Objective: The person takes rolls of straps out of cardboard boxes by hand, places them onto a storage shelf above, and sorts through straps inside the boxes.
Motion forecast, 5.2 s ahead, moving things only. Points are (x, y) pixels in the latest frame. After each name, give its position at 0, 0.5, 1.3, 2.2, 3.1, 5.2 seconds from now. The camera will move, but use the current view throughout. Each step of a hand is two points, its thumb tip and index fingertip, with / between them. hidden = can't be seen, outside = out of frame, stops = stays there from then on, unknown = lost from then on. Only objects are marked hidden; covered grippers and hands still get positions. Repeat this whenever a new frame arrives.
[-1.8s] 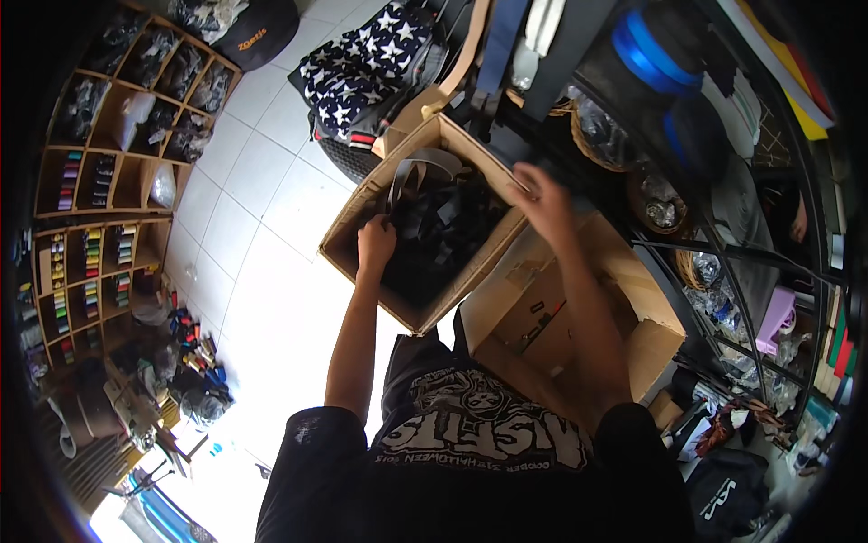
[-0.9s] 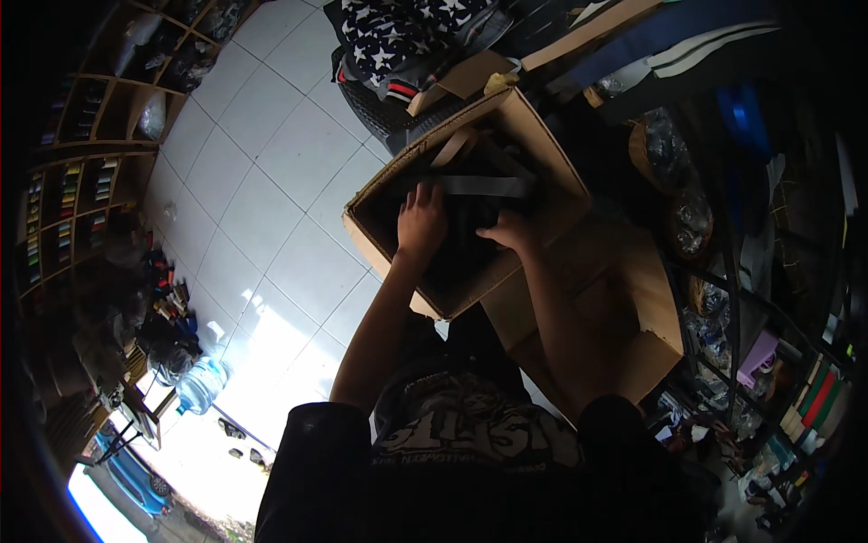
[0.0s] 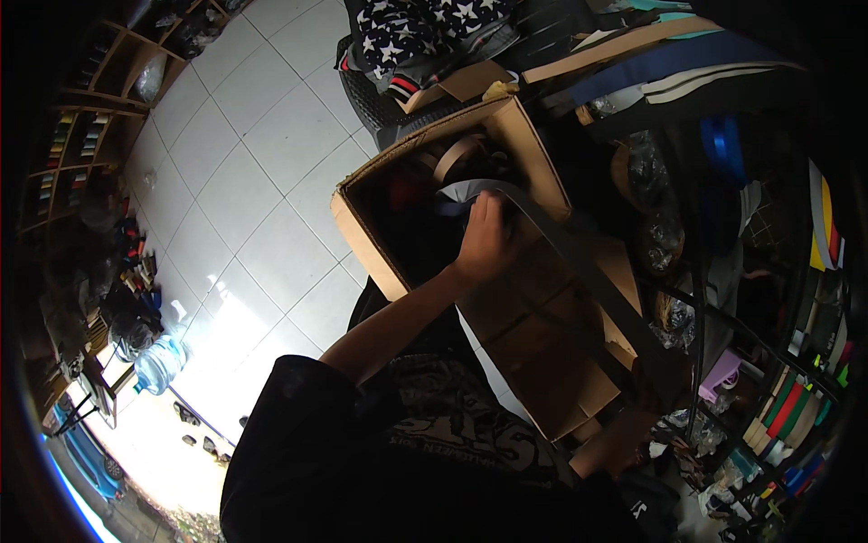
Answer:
grey loose strap: (570, 251) (573, 311) (572, 153) (561, 205) (542, 215) (542, 215)
red strap roll: (404, 187) (404, 187) hidden hidden (452, 168) (665, 250)
left hand: (513, 231)/(508, 197) (469, 256)/(477, 221) (439, 196)/(430, 190) (434, 166)/(414, 161) (455, 201)/(428, 148) (700, 253)/(708, 246)
right hand: (679, 405)/(659, 393) (704, 404)/(690, 399) (611, 215)/(620, 215) (580, 283)/(584, 280) (465, 216)/(476, 130) (706, 347)/(742, 310)

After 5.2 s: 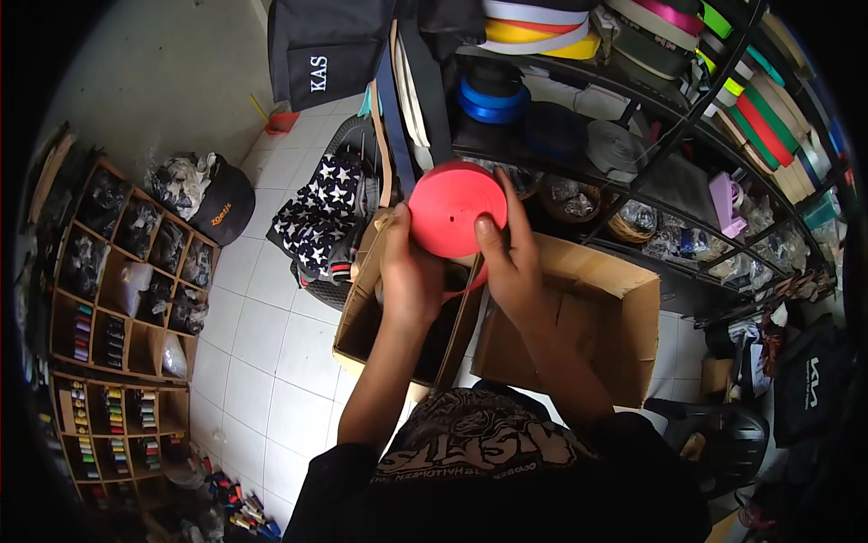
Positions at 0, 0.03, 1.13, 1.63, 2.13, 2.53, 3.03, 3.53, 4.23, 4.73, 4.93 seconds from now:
grey loose strap: (439, 269) (439, 269) (439, 269) (439, 269) (439, 269) (439, 269) (439, 269) (439, 269) (418, 310) (427, 307) (435, 319)
red strap roll: (457, 210) (463, 211) (572, 185) (568, 153) (559, 85) (488, 67) (479, 65) (491, 62) stops
left hand: (395, 204)/(432, 185) (403, 205)/(436, 189) (528, 168)/(548, 176) (546, 146)/(554, 154) (496, 90)/(487, 68) (481, 102)/(478, 69) (454, 165)/(449, 133) (413, 279)/(403, 256) (384, 313)/(377, 308) (440, 317)/(428, 309) (450, 331)/(439, 325)
right hand: (478, 218)/(498, 170) (488, 217)/(504, 169) (581, 182)/(586, 162) (553, 188)/(594, 156) (541, 93)/(559, 80) (476, 62)/(487, 44) (475, 66)/(485, 56) (480, 65)/(500, 67) (498, 212)/(513, 191) (442, 272)/(442, 254) (417, 280)/(416, 265)

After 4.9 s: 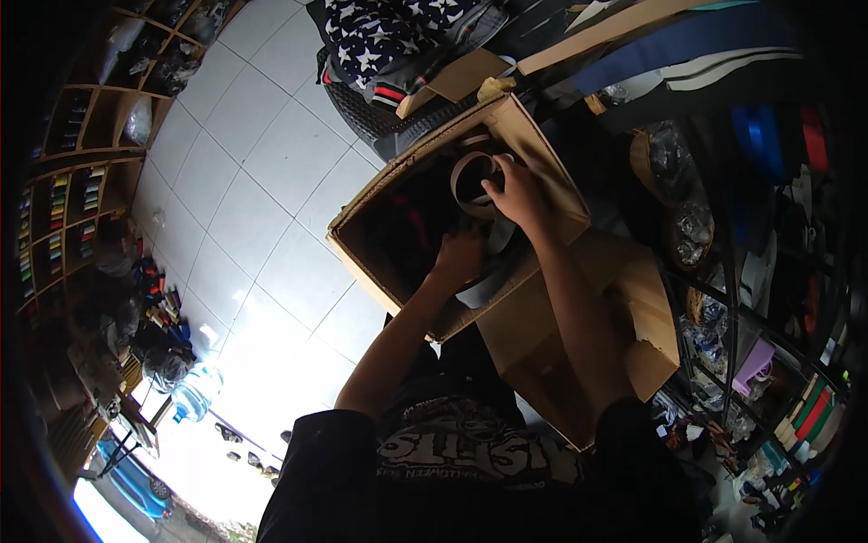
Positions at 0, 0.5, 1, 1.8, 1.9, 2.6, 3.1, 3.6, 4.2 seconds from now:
black strap roll: hidden hidden hidden (605, 260) (611, 302) (713, 502) (806, 449) (733, 499) (734, 452)
tan loosely coiled strap: (475, 182) (459, 213) (466, 207) (471, 186) stops
left hand: (482, 261)/(473, 244) (447, 190)/(441, 179) (452, 198)/(442, 180) (538, 359)/(586, 110) (534, 428)/(630, 154) unknown
right hand: (488, 185)/(497, 164) (459, 243)/(469, 228) (464, 241)/(471, 222) (635, 304)/(719, 184) (700, 308)/(758, 240) (775, 420)/(815, 425) unknown

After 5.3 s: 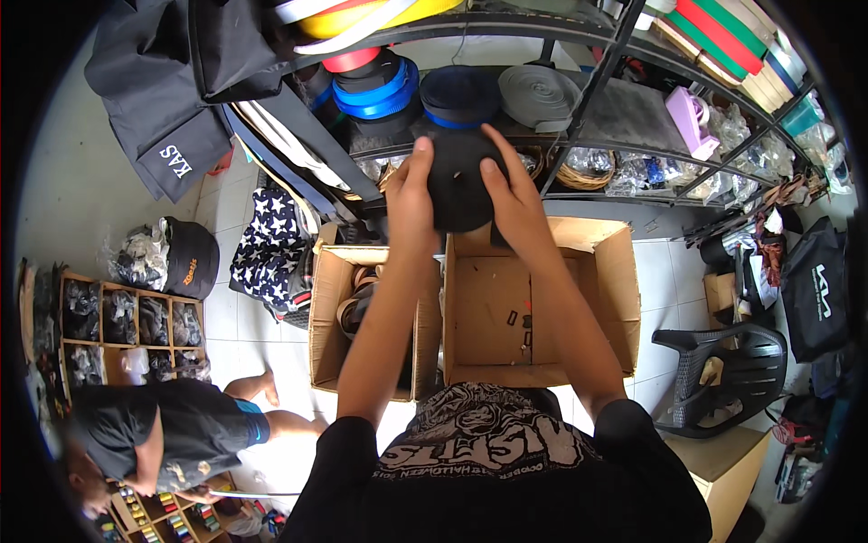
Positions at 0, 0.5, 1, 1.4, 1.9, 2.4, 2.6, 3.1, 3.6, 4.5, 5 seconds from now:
black strap roll: (457, 179) (456, 117) (452, 87) (453, 94) stops
small brown strap roll: hidden hidden hidden hidden (360, 280) (360, 280) (360, 280) (368, 280) (358, 273) (456, 55) (425, 77)
left hand: (418, 143)/(444, 150) (417, 123)/(443, 112) (426, 107)/(438, 107) (395, 224)/(406, 220) (367, 324)/(364, 326) (393, 339)/(386, 334) (379, 347)/(374, 347) (369, 278)/(365, 277) (359, 282)/(350, 284) (454, 155)/(457, 145) (372, 263)/(373, 261)
right hand: (479, 168)/(481, 134) (450, 162)/(497, 107) (446, 107)/(490, 77) (448, 113)/(496, 84) (434, 292)/(437, 260) (439, 302)/(431, 277) (439, 303)/(431, 279) (442, 305)/(434, 282) (433, 306)/(427, 279) (446, 80)/(476, 59) (447, 139)/(484, 107)

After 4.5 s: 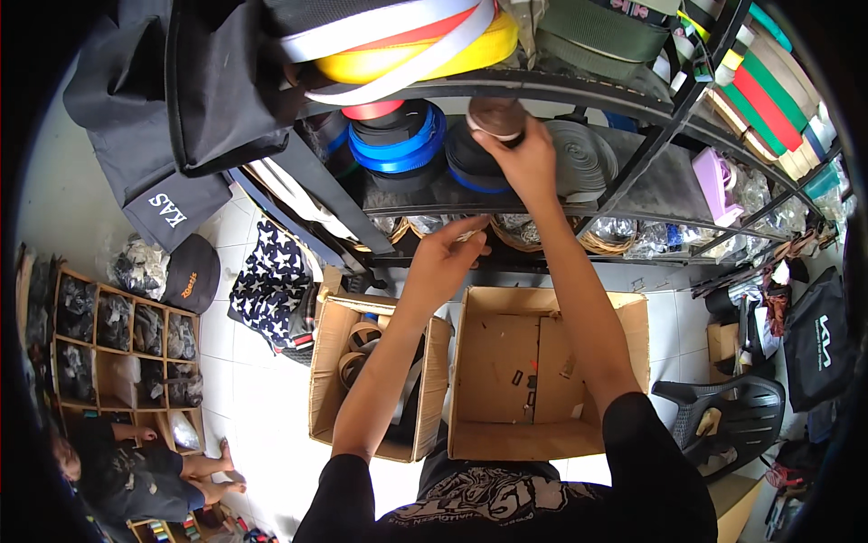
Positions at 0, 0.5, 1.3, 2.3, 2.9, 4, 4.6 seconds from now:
grey loose strap: (406, 400) (406, 400) (358, 358) (354, 387) stops
small brown strap roll: (496, 118) (467, 145) stops
blue strap roll: hidden hidden hidden hidden (420, 370) (329, 394) (304, 421)
left hand: (482, 236)/(484, 220) (379, 326)/(380, 321) (358, 385)/(353, 376) (428, 390)/(416, 383) (422, 380)/(411, 364) (313, 412)/(311, 380) (286, 431)/(279, 394)
right hand: (477, 139)/(512, 116) (472, 208)/(515, 174) (437, 349)/(435, 334) (437, 351)/(433, 338) (435, 354)/(431, 341) (334, 360)/(317, 335) (306, 401)/(287, 368)

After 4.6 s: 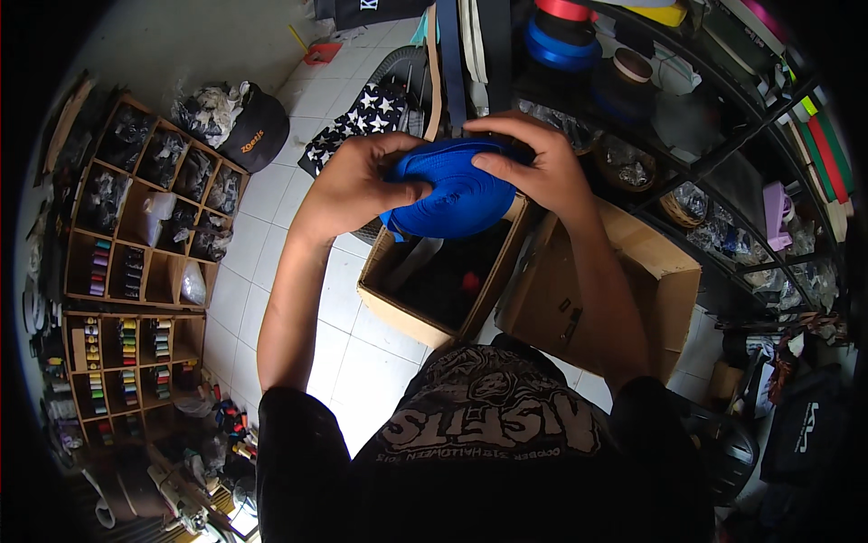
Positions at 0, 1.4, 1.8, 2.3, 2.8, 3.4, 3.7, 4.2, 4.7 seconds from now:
blue strap roll: (452, 190) (454, 141) (468, 137) (515, 135) (521, 99) (474, 60) (481, 63) (511, 137) (514, 174)
left hand: (423, 197)/(431, 161) (413, 150)/(413, 106) (435, 151)/(428, 106) (507, 83)/(487, 68) (490, 32)/(482, 41) (410, 11)/(423, 17) (406, 18)/(426, 27) (437, 55)/(468, 99) (522, 169)/(514, 135)
right hand: (475, 163)/(472, 127) (463, 211)/(453, 180) (528, 127)/(503, 101) (543, 97)/(525, 65) (562, 88)/(548, 41) (487, 172)/(477, 148) (507, 183)/(504, 144) (553, 218)/(567, 95) (575, 163)/(544, 196)

